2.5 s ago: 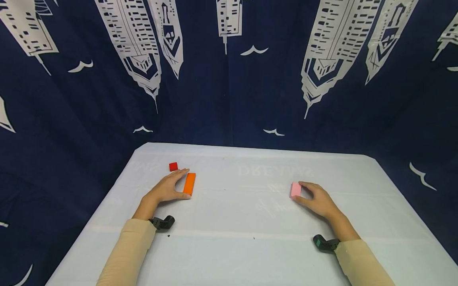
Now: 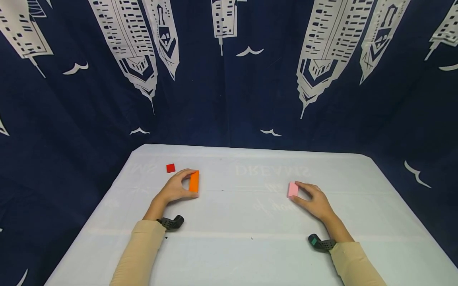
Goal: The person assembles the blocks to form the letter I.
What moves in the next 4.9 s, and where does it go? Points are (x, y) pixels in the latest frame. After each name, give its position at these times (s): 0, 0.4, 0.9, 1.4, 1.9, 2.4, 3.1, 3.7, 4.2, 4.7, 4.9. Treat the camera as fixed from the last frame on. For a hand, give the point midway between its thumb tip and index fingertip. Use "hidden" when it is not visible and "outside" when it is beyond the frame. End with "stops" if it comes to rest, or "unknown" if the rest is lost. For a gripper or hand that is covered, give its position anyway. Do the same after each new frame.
long orange block: (195, 182) (198, 182) (203, 180) (210, 179) (216, 179) (221, 179) (229, 183) (235, 185) (237, 187) stops
left hand: (203, 183) (207, 182) (212, 182) (219, 180) (223, 180) (229, 181) (237, 183) (243, 186) (245, 188) stops

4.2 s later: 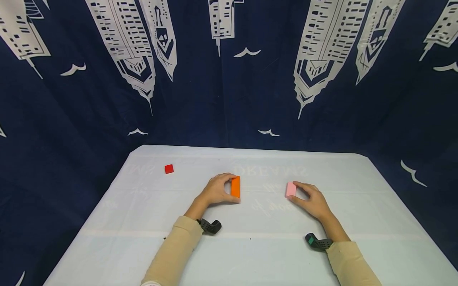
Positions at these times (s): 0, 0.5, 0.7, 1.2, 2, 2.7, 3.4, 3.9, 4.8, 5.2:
pink rectangular block: (291, 190) (291, 190) (291, 190) (291, 190) (292, 192) (291, 193) (281, 190) (274, 191) (259, 195) (254, 197)

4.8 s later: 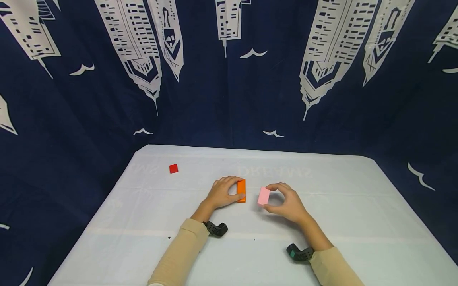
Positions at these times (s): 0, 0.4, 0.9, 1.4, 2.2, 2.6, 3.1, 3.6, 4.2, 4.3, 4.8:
pink rectangular block: (263, 196) (258, 198) (252, 201) (246, 205) (242, 210) stops
right hand: (269, 198) (264, 200) (257, 203) (252, 207) (247, 210) stops

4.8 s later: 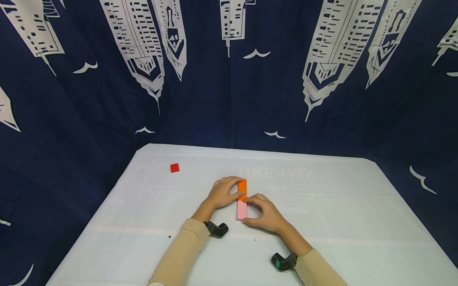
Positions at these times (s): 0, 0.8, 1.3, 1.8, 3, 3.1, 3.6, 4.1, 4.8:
right hand: (247, 211) (249, 201) stops

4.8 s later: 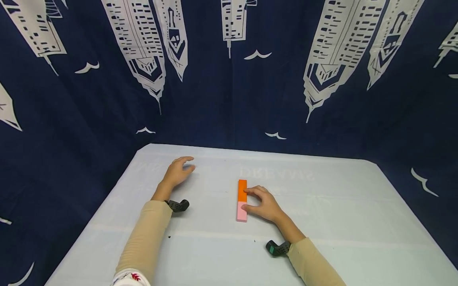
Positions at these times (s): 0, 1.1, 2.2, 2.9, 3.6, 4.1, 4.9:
small red cube: hidden (175, 168) (174, 168) (175, 167) (184, 163) (189, 163) (201, 163)
left hand: (199, 162) (183, 166) (182, 167) (183, 166) (192, 163) (196, 162) (209, 162)

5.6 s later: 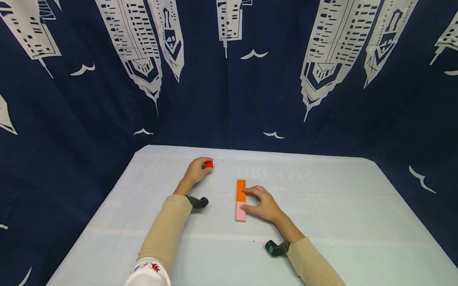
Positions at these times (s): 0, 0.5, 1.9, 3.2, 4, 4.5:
small red cube: (209, 164) (215, 165) (235, 169) (242, 172) stops
left hand: (217, 164) (223, 165) (244, 169) (250, 172) (250, 173) (246, 170)

